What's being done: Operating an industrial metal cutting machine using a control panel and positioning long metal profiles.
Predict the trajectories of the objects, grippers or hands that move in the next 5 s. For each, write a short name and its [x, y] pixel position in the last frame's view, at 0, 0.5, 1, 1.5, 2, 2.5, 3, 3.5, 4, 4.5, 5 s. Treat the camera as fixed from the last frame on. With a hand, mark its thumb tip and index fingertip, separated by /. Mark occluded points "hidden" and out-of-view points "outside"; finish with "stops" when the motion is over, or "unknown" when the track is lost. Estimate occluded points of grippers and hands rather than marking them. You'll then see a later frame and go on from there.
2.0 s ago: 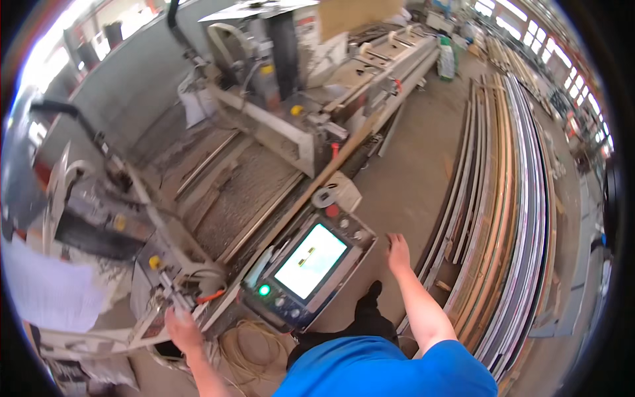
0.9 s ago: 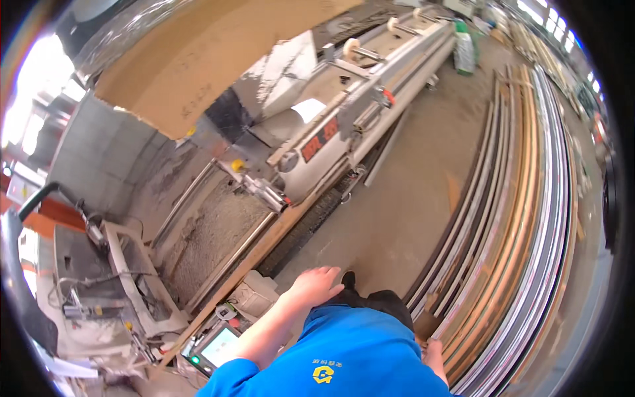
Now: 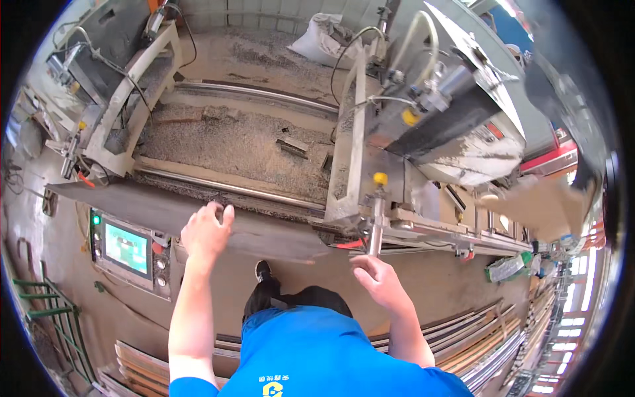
flexible brown and dark gray guard flap: [189, 218] [211, 200] [227, 212] [225, 217] [226, 216] [222, 218] [223, 209] [218, 205] [206, 202] [190, 198] [177, 201]
bunch of short aluminum profile offcuts: [293, 147] [293, 147] [293, 147] [274, 153] [272, 161] [272, 161] [272, 161] [272, 161] [271, 166] [263, 167] [272, 170]
left hand: [227, 209]/[217, 211] [201, 222]/[193, 212] [194, 210]/[185, 214] [190, 214]/[182, 219] [188, 213]/[182, 216] [187, 215]/[179, 218] [191, 205]/[184, 205] [187, 205]/[181, 207] [189, 207]/[182, 209] [185, 212]/[181, 210] [188, 222]/[183, 214]
right hand: [358, 272]/[355, 262] [302, 183]/[309, 183] [327, 173]/[344, 173] [295, 155]/[301, 159] [354, 156]/[360, 160] [350, 174]/[359, 176] [333, 170]/[336, 170] [319, 167]/[329, 154] [269, 172]/[280, 158] [261, 166]/[264, 149] [263, 159]/[271, 153]

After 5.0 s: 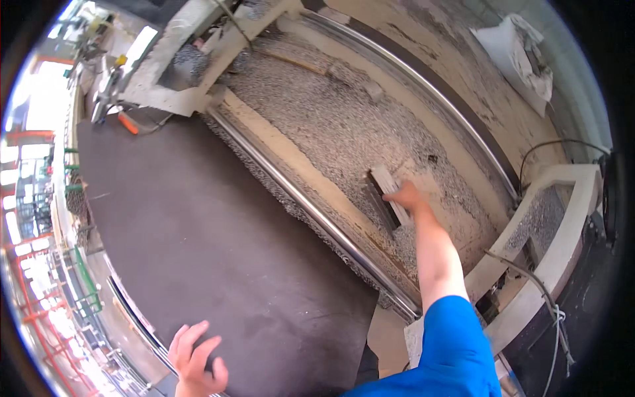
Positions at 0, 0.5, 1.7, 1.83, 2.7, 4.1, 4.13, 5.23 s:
flexible brown and dark gray guard flap: [223, 258] [191, 233] [149, 171] stops
bunch of short aluminum profile offcuts: [389, 197] [406, 202] [102, 187] [102, 187] [101, 101] [143, 50] [143, 50] hidden
left hand: [218, 360]/[214, 343] [228, 355]/[215, 342] [165, 319]/[170, 323] [169, 324]/[171, 324] [101, 222]/[105, 225] [91, 161]/[94, 163] [92, 152]/[95, 154] [124, 109]/[127, 107]
right hand: [386, 198]/[401, 188] [393, 233]/[423, 202] [74, 219]/[62, 194] [76, 209]/[66, 183] [79, 120]/[76, 99] [124, 99]/[132, 97] [123, 100]/[131, 99] [115, 218]/[120, 220]

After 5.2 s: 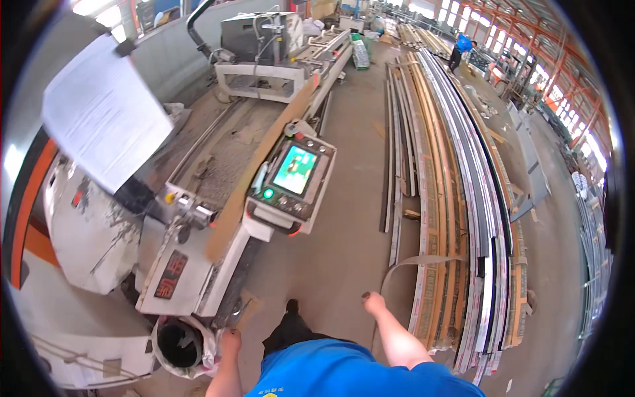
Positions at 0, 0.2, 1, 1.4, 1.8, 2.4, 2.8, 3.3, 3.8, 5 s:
left hand: [235, 332]/[233, 332] [248, 293]/[244, 293] [284, 255]/[272, 251] [279, 255]/[269, 262] [280, 247]/[272, 255] [280, 263]/[275, 268] [282, 271]/[270, 273] [280, 277]/[277, 279] [281, 268]/[270, 272] [281, 273]/[269, 273]
right hand: [364, 300]/[364, 296] [365, 278]/[364, 276] [327, 185]/[319, 179] [322, 181]/[310, 176] [324, 178]/[312, 174] [322, 177]/[308, 175] [324, 177]/[309, 173] [326, 178]/[311, 174] [327, 177]/[314, 173] [315, 191]/[306, 190]

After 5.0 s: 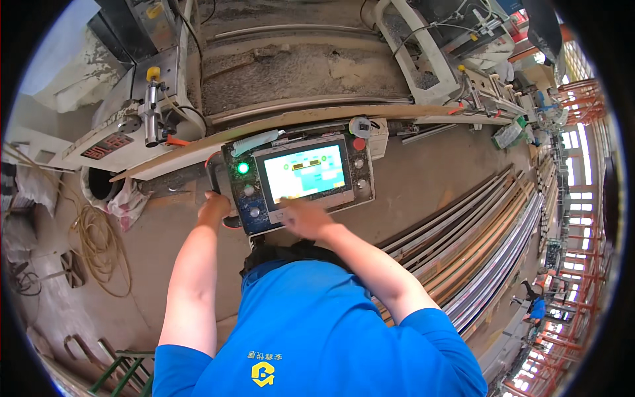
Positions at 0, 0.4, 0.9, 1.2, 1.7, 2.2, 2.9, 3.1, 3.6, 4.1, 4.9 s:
right hand: [294, 214]/[291, 199] [290, 229]/[285, 215] [316, 220]/[320, 207] [340, 195]/[342, 180] [339, 188]/[337, 183] [343, 190]/[343, 187] [341, 198]/[345, 193] [338, 200]/[341, 196] [326, 191]/[298, 184] [383, 217]/[384, 215] unknown

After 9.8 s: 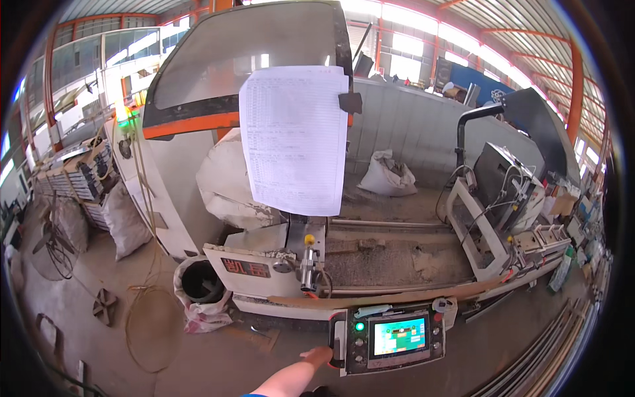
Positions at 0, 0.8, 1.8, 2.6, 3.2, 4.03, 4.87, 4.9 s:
left hand: [334, 353]/[327, 353] [327, 337]/[321, 336] [350, 395]/[343, 393] outside outside outside [332, 332]/[330, 324] [336, 328]/[333, 320]

